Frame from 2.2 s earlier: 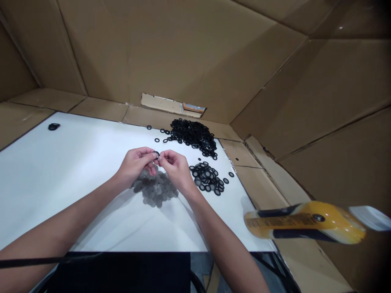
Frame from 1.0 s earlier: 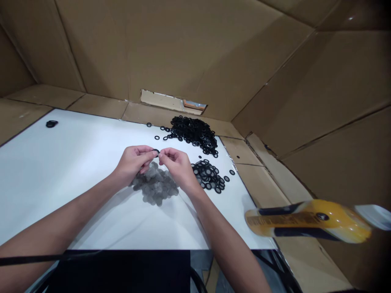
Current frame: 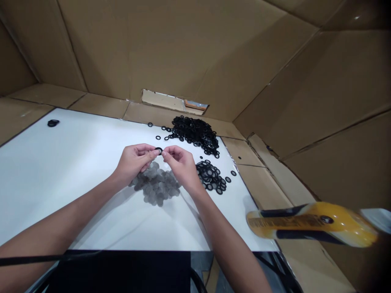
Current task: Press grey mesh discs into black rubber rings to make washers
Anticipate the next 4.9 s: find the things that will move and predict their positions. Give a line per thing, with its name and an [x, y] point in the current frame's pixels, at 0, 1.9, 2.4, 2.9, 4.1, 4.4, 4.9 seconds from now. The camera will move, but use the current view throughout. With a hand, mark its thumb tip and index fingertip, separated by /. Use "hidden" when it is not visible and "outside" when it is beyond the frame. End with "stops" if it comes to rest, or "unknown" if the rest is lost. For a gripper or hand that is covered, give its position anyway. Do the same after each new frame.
black rubber ring with mesh disc: [159, 151] [191, 169] [188, 169] stops
black rubber ring: [166, 138] [166, 138] [166, 138] [166, 136] [150, 148] [149, 147] [161, 158]
grey mesh disc: hidden hidden hidden hidden [162, 171] [162, 176] [160, 158]
left hand: [162, 152]/[157, 153] [196, 172]/[193, 171] [167, 138]/[167, 134] [174, 138]/[172, 132] [151, 148]/[151, 146] [152, 148]/[151, 145] [162, 161]/[162, 157]

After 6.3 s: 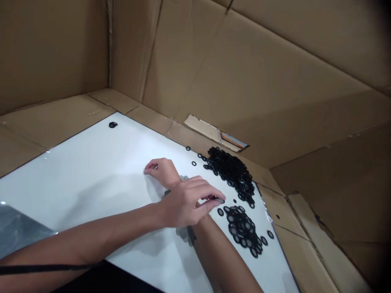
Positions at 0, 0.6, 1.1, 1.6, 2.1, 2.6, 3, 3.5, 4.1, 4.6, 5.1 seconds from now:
black rubber ring: [220, 200] [197, 182] [200, 184] [200, 188] [199, 188] [201, 193] [200, 195] [201, 187] [199, 182] [200, 188] [199, 185]
left hand: [222, 203]/[227, 203] [199, 183]/[200, 180] [202, 186]/[198, 184] [203, 187]/[200, 191] [204, 189]/[201, 193] [204, 193]/[202, 198] [204, 196]/[201, 204] [205, 188]/[201, 190] [205, 184]/[200, 187] [205, 190]/[199, 193] [203, 186]/[198, 187]
right hand: [145, 170]/[144, 172] [195, 183]/[194, 180] [200, 184]/[199, 185] [203, 185]/[200, 186] [202, 184]/[199, 189] [205, 191]/[202, 195] [203, 193]/[201, 198] [205, 190]/[203, 191] [201, 186]/[199, 189] stops

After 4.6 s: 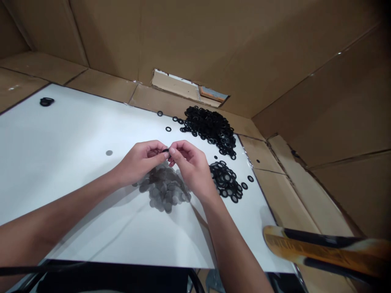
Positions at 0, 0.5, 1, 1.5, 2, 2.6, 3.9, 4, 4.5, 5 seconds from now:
black rubber ring: [167, 153] [165, 150] [166, 151] [165, 159] [166, 158] [164, 156] [164, 155] [164, 155] [164, 160] [163, 163]
left hand: [171, 153]/[167, 159] [168, 150]/[165, 153] [169, 151]/[166, 155] [170, 161]/[167, 167] [171, 159]/[169, 166] [170, 157]/[165, 163] [173, 156]/[170, 161] [173, 157]/[169, 162] [170, 161]/[166, 166] [167, 166]/[163, 171]
right hand: [169, 148]/[169, 153] [168, 150]/[168, 152] [167, 153]/[168, 158] [168, 159]/[169, 164] [168, 155]/[167, 164] [167, 155]/[168, 160] [167, 152]/[167, 155] [167, 152]/[167, 156] [166, 156]/[166, 162] [166, 164]/[166, 168]

